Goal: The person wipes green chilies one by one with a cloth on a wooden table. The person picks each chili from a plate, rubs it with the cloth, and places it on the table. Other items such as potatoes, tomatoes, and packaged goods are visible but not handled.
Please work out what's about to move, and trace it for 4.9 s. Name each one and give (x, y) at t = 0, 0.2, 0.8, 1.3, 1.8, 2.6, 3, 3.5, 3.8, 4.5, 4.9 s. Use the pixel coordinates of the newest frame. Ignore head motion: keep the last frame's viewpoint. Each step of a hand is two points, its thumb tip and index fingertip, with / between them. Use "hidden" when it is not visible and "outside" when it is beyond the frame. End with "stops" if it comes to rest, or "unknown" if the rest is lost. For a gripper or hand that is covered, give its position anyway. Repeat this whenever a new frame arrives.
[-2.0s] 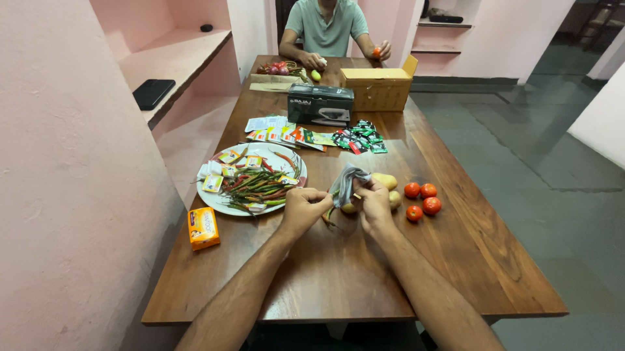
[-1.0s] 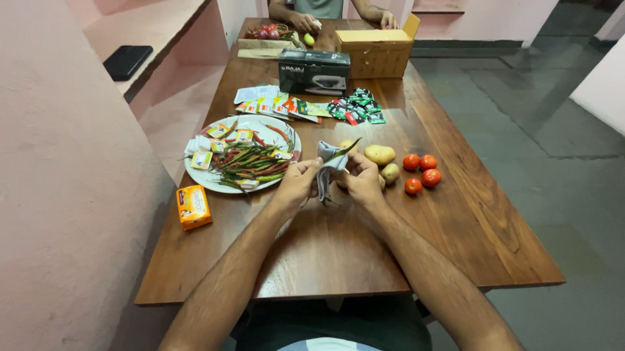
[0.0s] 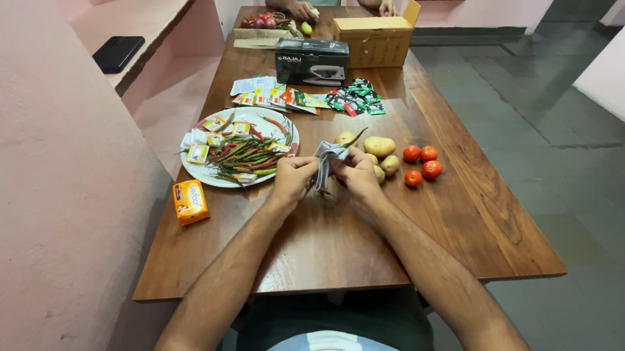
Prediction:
gray cloth: (328, 161) (336, 153) (372, 132) (370, 134) (367, 134) (366, 136) (364, 137) (363, 138) (360, 134) (342, 141) (331, 149)
slim green chili: (352, 140) (358, 140) (310, 154) (310, 158) (306, 172) stops
curved green chili: hidden hidden hidden hidden hidden hidden hidden hidden (253, 134) (299, 130) (320, 138)
left hand: (318, 162)/(324, 164) (320, 161)/(325, 162) (308, 161)/(303, 164) (303, 164)/(298, 168) (310, 178)/(291, 181) (228, 152)/(229, 154) (237, 160)/(236, 156) (238, 151)/(236, 151) (248, 140)/(247, 140) (286, 139)/(290, 137) (304, 145)/(309, 155)
right hand: (334, 160)/(333, 155) (345, 151)/(346, 146) (381, 131)/(384, 128) (379, 131)/(382, 128) (375, 131)/(378, 129) (374, 132)/(376, 130) (373, 133)/(375, 131) (371, 134)/(373, 132) (369, 134)/(371, 128) (346, 147)/(352, 131) (333, 158)/(342, 131)

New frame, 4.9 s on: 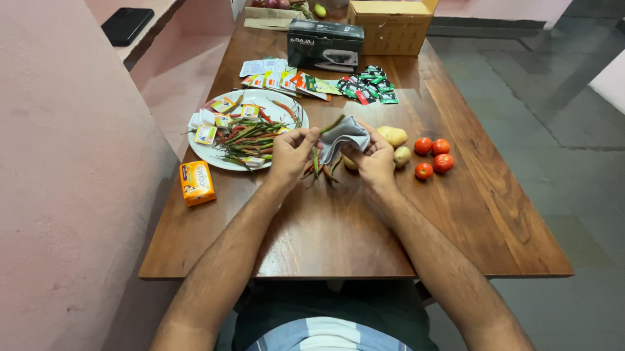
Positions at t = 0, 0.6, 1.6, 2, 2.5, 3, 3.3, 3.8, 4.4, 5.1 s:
gray cloth: (343, 137) (337, 143) (339, 147) (343, 142) (355, 139) (359, 129) (356, 128) (346, 137) (350, 136) (361, 129)
curved green chili: (332, 125) (349, 135) hidden hidden (337, 148) (333, 121) (341, 127) hidden hidden (338, 143)
left hand: (315, 131)/(320, 141) (329, 144)/(332, 145) (333, 158)/(330, 146) (333, 154)/(331, 147) (333, 155)/(329, 153) (320, 137)/(322, 138) (327, 141)/(329, 144) (332, 153)/(336, 156) (326, 149)/(330, 158) (331, 147)/(332, 143)
right hand: (344, 146)/(355, 119) (338, 150)/(340, 143) (339, 144)/(338, 139) (346, 138)/(343, 136) (360, 132)/(360, 127) (375, 125)/(370, 124) (360, 132)/(359, 129) (342, 148)/(343, 138) (344, 144)/(347, 135) (359, 136)/(364, 130)

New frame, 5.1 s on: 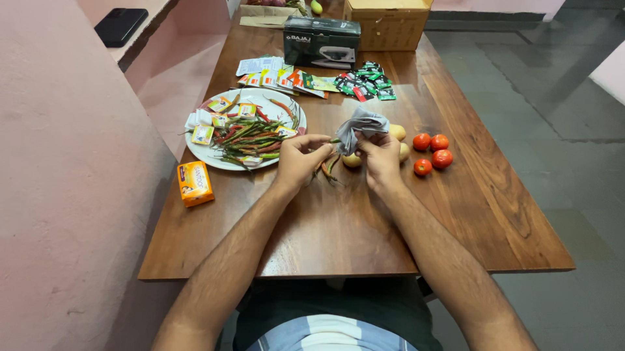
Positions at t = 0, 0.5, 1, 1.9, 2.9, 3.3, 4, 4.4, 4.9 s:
gray cloth: (359, 127) (357, 127) (356, 124) (345, 139) (346, 130) (342, 132) (346, 135) (352, 133) (364, 127)
curved green chili: (336, 141) (336, 143) (326, 117) hidden (335, 122) (335, 130) (334, 144) (333, 153) (338, 140)
left hand: (329, 145)/(330, 142) (330, 148)/(329, 140) (309, 131)/(313, 135) (325, 145)/(321, 159) (323, 141)/(322, 133) (328, 157)/(332, 148) (334, 159)/(331, 152) (336, 157)/(334, 148) (330, 147)/(327, 141)
right hand: (357, 134)/(362, 128) (355, 133)/(359, 130) (358, 131)/(360, 128) (341, 144)/(342, 137) (352, 134)/(350, 128) (343, 138)/(343, 132) (346, 137)/(347, 134) (353, 132)/(355, 129) (365, 127)/(368, 125)

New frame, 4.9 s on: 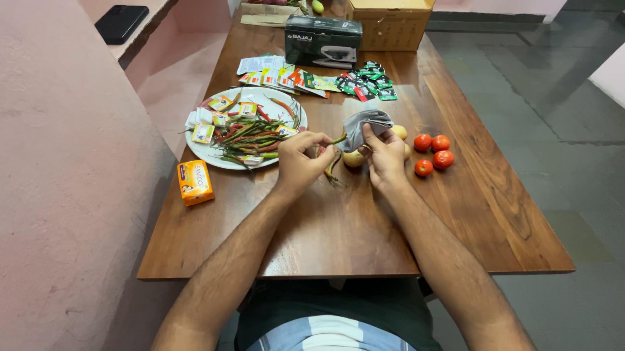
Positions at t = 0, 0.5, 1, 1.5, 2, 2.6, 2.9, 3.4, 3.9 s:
gray cloth: (365, 127) (354, 130) (349, 129) (339, 138) (341, 141) (348, 138) (371, 119) (350, 129) (347, 134)
curved green chili: (340, 139) (325, 126) (342, 127) hidden hidden hidden (323, 120) (337, 127) hidden
left hand: (332, 146)/(329, 140) (310, 128)/(312, 128) (323, 140)/(327, 142) (327, 145)/(332, 153) (327, 146)/(333, 149) (323, 145)/(326, 147) (308, 133)/(309, 133) (325, 141)/(324, 133) (333, 150)/(334, 145)
right hand: (367, 127)/(370, 125) (356, 132)/(357, 128) (349, 143)/(354, 125) (338, 149)/(340, 138) (338, 148)/(340, 137) (349, 140)/(349, 131) (373, 126)/(377, 124) (352, 137)/(349, 132) (344, 142)/(344, 135)

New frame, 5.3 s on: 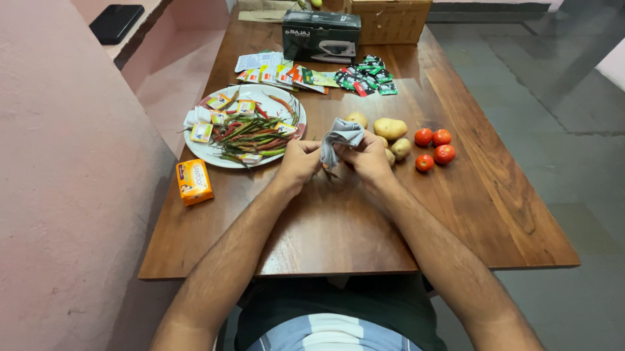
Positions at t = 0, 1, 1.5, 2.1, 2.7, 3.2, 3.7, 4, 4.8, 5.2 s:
gray cloth: (340, 138) (343, 130) (340, 133) (341, 135) (350, 130) (349, 126) (343, 139) (344, 139) (368, 119) (346, 131)
left hand: (328, 147)/(333, 155) (319, 136)/(320, 129) (327, 152)/(331, 142) (330, 153)/(330, 145) (331, 149)/(329, 142) (309, 127)/(314, 129) (327, 144)/(333, 152) (326, 144)/(330, 149) (310, 130)/(312, 133) (317, 133)/(319, 127)
right hand: (337, 145)/(338, 136) (345, 137)/(346, 131) (337, 144)/(339, 137) (338, 143)/(339, 137) (350, 135)/(351, 129) (351, 132)/(351, 126) (336, 146)/(338, 136) (338, 143)/(340, 137) (367, 125)/(375, 122) (343, 138)/(344, 130)

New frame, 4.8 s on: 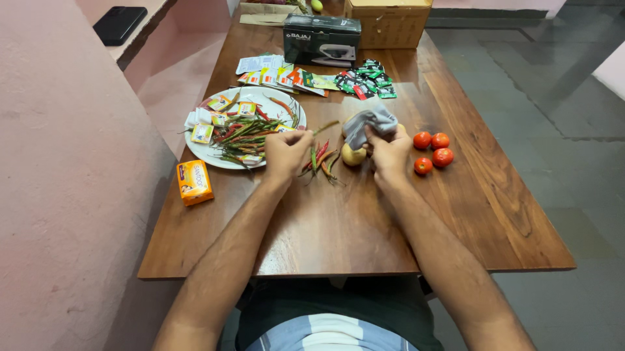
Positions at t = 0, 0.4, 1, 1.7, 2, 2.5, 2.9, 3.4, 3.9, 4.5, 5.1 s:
gray cloth: (368, 121) (346, 133) (345, 133) (343, 132) (359, 126) (344, 131) (342, 135) (345, 133) stops
curved green chili: (326, 126) (335, 123) hidden hidden (333, 139) (330, 116) hidden hidden hidden (320, 113) (339, 125)
left hand: (310, 132)/(313, 135) (318, 134)/(320, 128) (326, 155)/(330, 144) (326, 149)/(308, 144) (322, 141)/(306, 142) (312, 131)/(304, 130) (332, 150)/(320, 141) (326, 144)/(305, 136) (318, 137)/(301, 134) (303, 126)/(296, 127) (325, 141)/(326, 138)
right hand: (367, 127)/(376, 124) (344, 140)/(344, 131) (340, 141)/(342, 134) (339, 140)/(341, 134) (357, 131)/(361, 124) (345, 139)/(346, 133) (338, 142)/(339, 137) (342, 138)/(343, 132) (346, 131)/(350, 125) (344, 139)/(348, 124) (339, 142)/(353, 120)

